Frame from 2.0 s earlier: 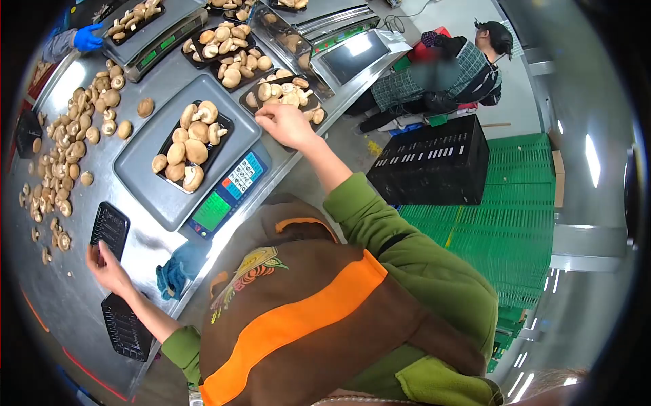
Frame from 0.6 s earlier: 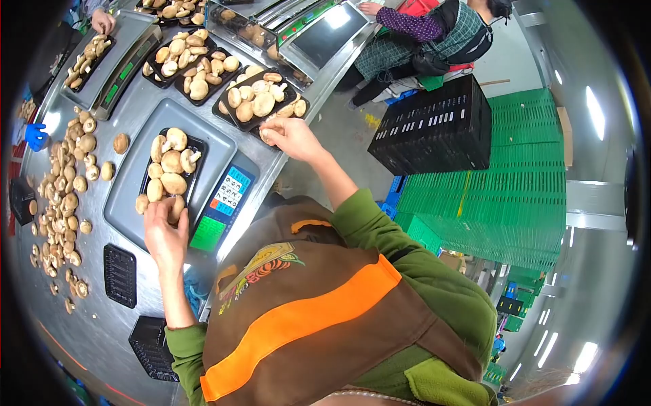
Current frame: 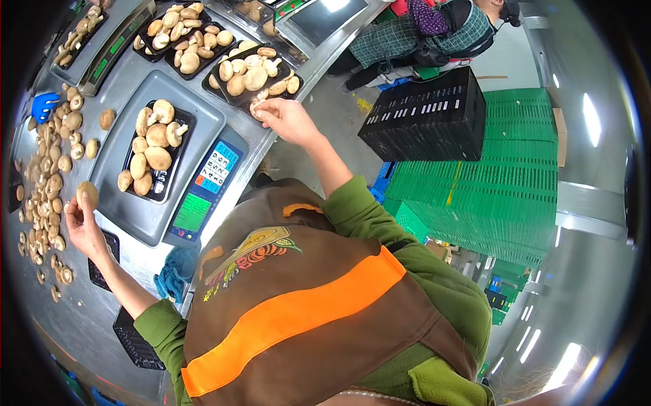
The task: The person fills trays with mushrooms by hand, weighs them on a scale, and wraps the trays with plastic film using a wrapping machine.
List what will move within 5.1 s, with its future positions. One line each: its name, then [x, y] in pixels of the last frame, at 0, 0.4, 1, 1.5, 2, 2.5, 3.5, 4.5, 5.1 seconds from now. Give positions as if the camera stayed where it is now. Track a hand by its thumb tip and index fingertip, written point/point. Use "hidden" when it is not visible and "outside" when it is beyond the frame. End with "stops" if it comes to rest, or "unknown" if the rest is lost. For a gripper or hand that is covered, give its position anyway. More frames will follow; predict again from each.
left hand: [83, 195]/[81, 196] [74, 187]/[64, 193] [118, 142]/[109, 135] [156, 185]/[138, 174] [145, 188]/[120, 179] [133, 138]/[128, 137] outside outside outside
right hand: [260, 115]/[258, 111] [253, 119]/[252, 115] [183, 137]/[187, 118] [182, 125]/[181, 111] [182, 124]/[178, 114] [250, 90]/[247, 88] outside outside outside

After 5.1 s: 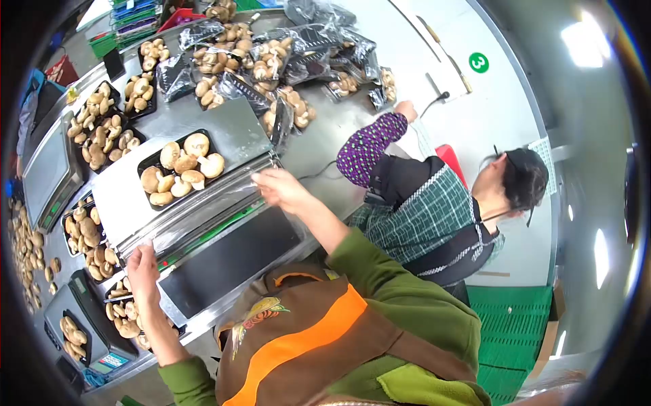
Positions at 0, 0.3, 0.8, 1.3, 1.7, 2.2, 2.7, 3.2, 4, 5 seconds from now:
black tray of mushrooms: [181, 168] [181, 168] [181, 168] [173, 170] [193, 196] [233, 259] [231, 287] [234, 300] [285, 112] [285, 112]
clear plastic wrapping film: [201, 215] [180, 187] [170, 154] [172, 170] [190, 202] [236, 260] [198, 217] stops
left hand: [149, 242]/[151, 257] [85, 210]/[94, 202] [140, 160]/[142, 159] [130, 196]/[135, 203] [133, 217]/[146, 226] [180, 259]/[181, 267] [206, 253]/[215, 258] [230, 300]/[236, 296] [69, 148]/[69, 151] [125, 185]/[127, 183]
right hand: [250, 179]/[256, 190] [259, 101]/[259, 116] [187, 112]/[188, 127] [210, 128]/[208, 138] [250, 161]/[242, 170] [290, 236]/[291, 244] [261, 287]/[253, 281] [279, 286]/[271, 259] [127, 88]/[127, 93] [219, 134]/[221, 131]

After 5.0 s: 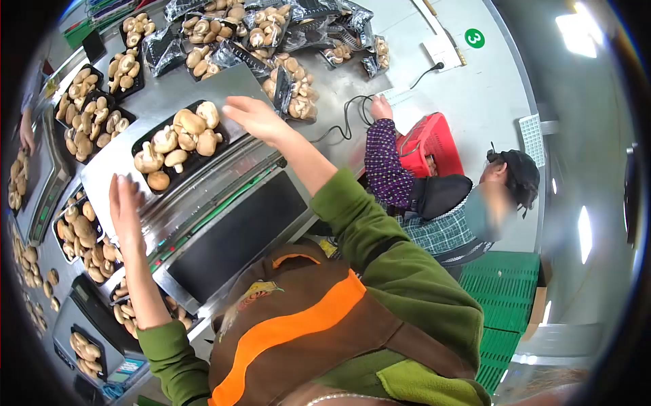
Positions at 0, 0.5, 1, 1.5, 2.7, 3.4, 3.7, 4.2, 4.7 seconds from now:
black tray of mushrooms: [179, 144] [179, 144] [179, 144] [175, 150] [253, 228] [269, 297] [255, 194] [278, 133] [299, 86]
black tray of mushrooms: hidden hidden hidden hidden hidden hidden hidden [94, 174] [169, 148]
clear plastic wrapping film: [209, 193] [206, 194] [169, 127] [174, 150] [261, 232] [226, 171] stops
left hand: [120, 180]/[121, 177] [150, 236]/[157, 257] [129, 130]/[128, 125] [121, 154]/[132, 164] [215, 224]/[210, 232] [294, 287]/[304, 283] [266, 237]/[272, 236] [100, 198]/[54, 205] [171, 186]/[134, 135]
right hand: [229, 109]/[228, 105] [258, 151]/[268, 161] [194, 71]/[191, 79] [206, 96]/[209, 115] [307, 206]/[305, 213] [331, 246]/[317, 238] [322, 174]/[308, 171] [89, 130]/[90, 119] [161, 125]/[170, 105]

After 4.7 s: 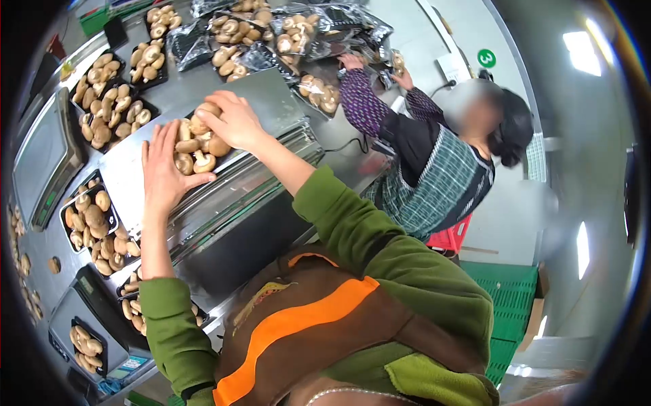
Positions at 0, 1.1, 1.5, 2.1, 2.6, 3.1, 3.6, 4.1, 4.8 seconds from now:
black tray of mushrooms: [200, 142] [219, 135] [219, 135] [230, 150] [273, 226] [292, 243] [329, 320] [330, 210] [335, 134]
clear plastic wrapping film: [234, 191] [195, 96] [204, 129] [223, 152] [256, 216] [233, 185] stops
left hand: [205, 178]/[171, 123] [131, 110]/[142, 97] [168, 133]/[172, 132] [158, 180]/[172, 191] [213, 246]/[215, 258] [256, 237]/[253, 240] [345, 343]/[345, 311] [296, 267]/[295, 262] [142, 232]/[119, 229]
right hand: [200, 117]/[207, 99] [261, 35]/[237, 44] [228, 78]/[230, 99] [290, 118]/[282, 132] [317, 196]/[316, 207] [314, 230]/[310, 231] [325, 289]/[314, 282] [370, 205]/[350, 202] [320, 152]/[316, 149]

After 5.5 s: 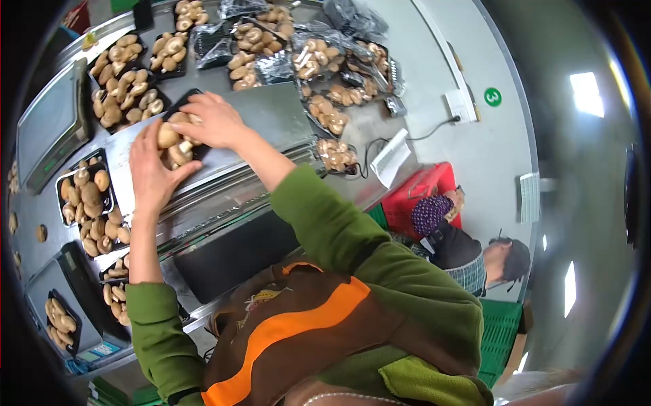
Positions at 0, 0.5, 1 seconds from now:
black tray of mushrooms: [181, 137] [222, 143] [222, 143]
left hand: [193, 164]/[157, 120] [161, 205]/[143, 202] [176, 221]/[180, 243]
right hand: [176, 134]/[182, 113] [302, 154]/[303, 152] [303, 170]/[310, 182]

